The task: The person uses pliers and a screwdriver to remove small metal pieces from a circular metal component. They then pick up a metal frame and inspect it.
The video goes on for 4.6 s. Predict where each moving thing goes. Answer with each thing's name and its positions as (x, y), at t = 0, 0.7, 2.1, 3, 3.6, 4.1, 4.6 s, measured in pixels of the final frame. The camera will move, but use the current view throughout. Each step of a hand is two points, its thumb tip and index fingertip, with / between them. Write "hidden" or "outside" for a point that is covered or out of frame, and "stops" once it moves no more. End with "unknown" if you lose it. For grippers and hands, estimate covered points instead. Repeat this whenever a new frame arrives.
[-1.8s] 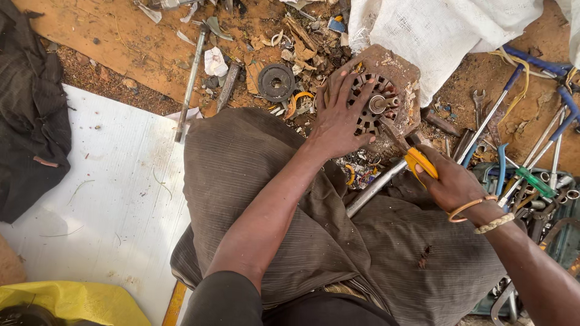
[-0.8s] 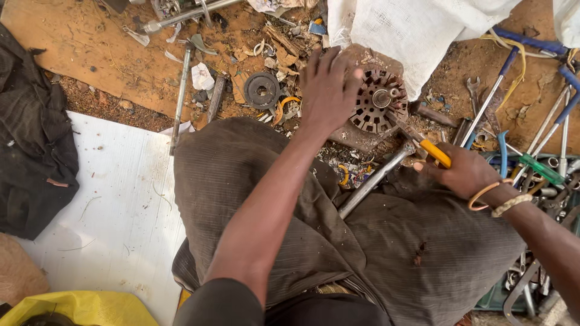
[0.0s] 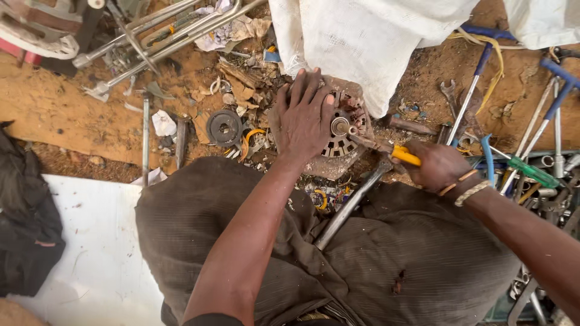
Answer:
yellow-handled pliers: (391, 150) (387, 146) (393, 147) (403, 182) (369, 179) (437, 148) (430, 148)
round slotted metal motor stator: (341, 127) (334, 132) (331, 129) (335, 129) (325, 133) stops
left hand: (333, 97)/(331, 84) (324, 104)/(321, 88) (334, 100)/(332, 86) (335, 100)/(334, 86) (364, 115)/(341, 139) (366, 87)/(356, 85) (362, 150)/(345, 136)
right hand: (412, 164)/(412, 153) (390, 158)/(402, 146) (405, 164)/(404, 144) (415, 183)/(409, 164) (369, 197)/(363, 178) (440, 154)/(431, 131) (438, 151)/(429, 123)

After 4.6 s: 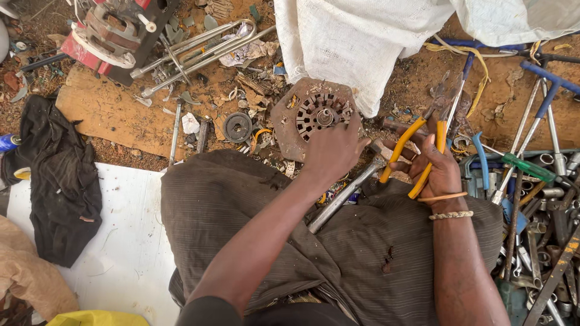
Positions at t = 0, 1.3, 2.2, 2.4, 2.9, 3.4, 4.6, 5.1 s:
yellow-handled pliers: (426, 134) (407, 143) (409, 141) (400, 141) (384, 150) (389, 153) (389, 135) (386, 158)
left hand: (362, 139)/(347, 128) (487, 138)/(498, 156) (326, 106)/(323, 101) (329, 115)/(332, 105) (334, 146)/(315, 105) (355, 145)/(340, 129) (321, 95)/(313, 91) (318, 94)/(313, 91)
right hand: (432, 134)/(424, 113) (402, 143)/(391, 134) (408, 142)/(399, 135) (391, 157)/(410, 126) (400, 172)/(387, 135) (398, 172)/(391, 137) (397, 145)/(396, 132) (386, 162)/(392, 148)

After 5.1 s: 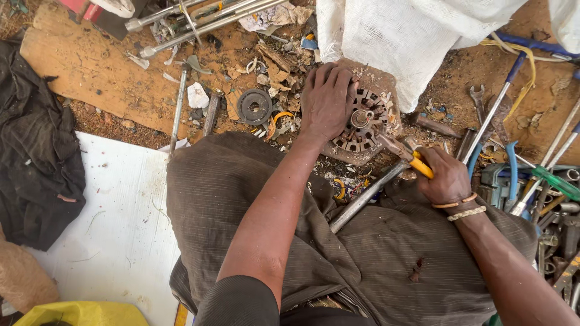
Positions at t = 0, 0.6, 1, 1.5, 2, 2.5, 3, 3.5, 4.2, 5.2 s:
yellow-handled pliers: (411, 158) (376, 181) (444, 138) (458, 140) (456, 139) (449, 138) (451, 136) (442, 137) (438, 136) (432, 135)
left hand: (355, 83)/(348, 79) (341, 137)/(347, 154) (363, 140)/(377, 119) (346, 135)/(351, 128) (345, 146)/(341, 151) (358, 126)/(360, 122) (343, 157)/(336, 153) (358, 134)/(354, 133) (364, 129)/(362, 127) (325, 150)/(325, 157)
right hand: (411, 163)/(418, 149) (377, 194)/(373, 173) (441, 146)/(435, 138) (462, 142)/(451, 129) (458, 139)/(448, 128) (449, 143)/(442, 133) (453, 141)/(445, 131) (443, 143)/(439, 132) (438, 144)/(434, 138) (432, 141)/(429, 135)

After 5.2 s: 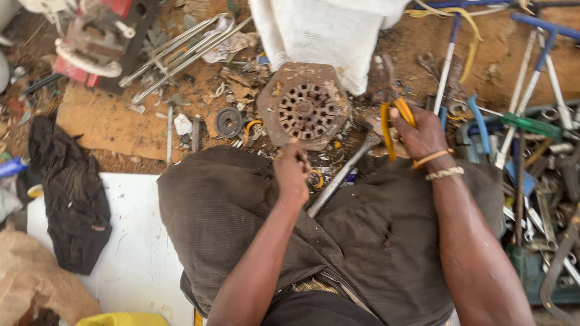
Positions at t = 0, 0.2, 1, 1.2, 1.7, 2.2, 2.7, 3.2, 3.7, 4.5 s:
yellow-handled pliers: (393, 109) (394, 113) (414, 110) (424, 105) (373, 123) (363, 118) (355, 111) (353, 142) (395, 181) (305, 196)
bunch of small metal pieces: (300, 159) (316, 134) hidden hidden hidden hidden hidden hidden hidden hidden
left hand: (297, 146)/(299, 152) (307, 110)/(313, 121) (305, 109)/(284, 98) (309, 112)/(303, 99) (318, 126)/(300, 91) (323, 133)/(307, 97) (327, 136)/(307, 95) (328, 138)/(307, 95) (322, 128)/(301, 90) (305, 126)/(289, 106)
right hand: (392, 115)/(394, 110) (388, 116)/(394, 113) (421, 104)/(398, 107) (425, 103)/(411, 102) (388, 140)/(371, 112) (389, 137)/(364, 109) (381, 115)/(354, 101) (356, 140)/(357, 150) (399, 193)/(393, 183) (332, 120)/(335, 93)

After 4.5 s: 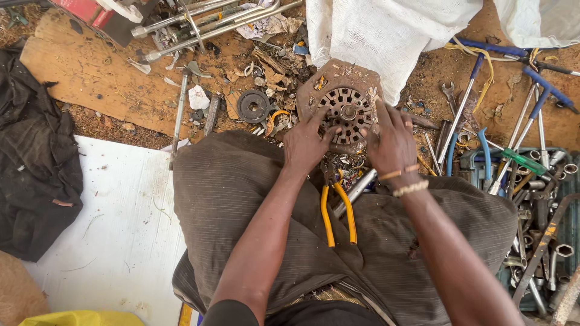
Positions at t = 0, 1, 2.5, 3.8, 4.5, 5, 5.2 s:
green-handled screwdriver with yellow shaft: (427, 167) (427, 167) hidden (414, 143) (399, 141) (404, 147) (417, 136)
left hand: (340, 128)/(326, 105) (343, 128)/(353, 140) (336, 127)/(325, 123) (336, 120)/(319, 96) (338, 128)/(321, 99) stops
right hand: (367, 127)/(377, 102) (348, 162)/(343, 153) (369, 125)/(379, 117) (397, 145)/(393, 134) (385, 145)/(382, 134) (388, 142)/(373, 124) (393, 133)/(383, 128)

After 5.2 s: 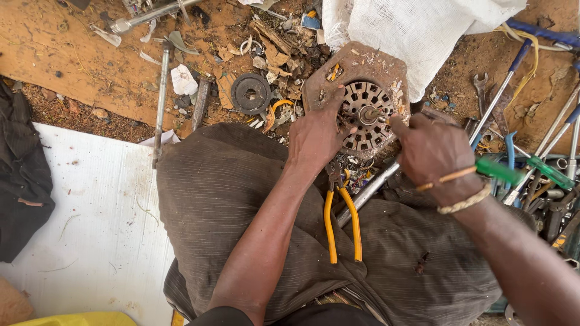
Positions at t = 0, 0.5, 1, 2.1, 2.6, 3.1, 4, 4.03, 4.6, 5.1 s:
green-handled screwdriver with yellow shaft: (449, 153) (424, 162) (438, 170) stops
left hand: (354, 133)/(337, 87) (357, 132)/(337, 90) (357, 132)/(337, 89) (376, 137)/(365, 135) (355, 125)/(349, 136) (366, 125)/(369, 142) (378, 131)/(370, 147) (377, 130)/(370, 143) (341, 104)/(341, 121) (341, 105)/(340, 117)
right hand: (414, 135)/(402, 126) (412, 161)/(413, 145) (385, 122)/(386, 119) (399, 138)/(402, 139) (388, 114)/(395, 118) (371, 146)/(375, 142) (363, 149)/(367, 144) (362, 150)/(366, 144) (368, 144)/(375, 134) (376, 136)/(375, 137)

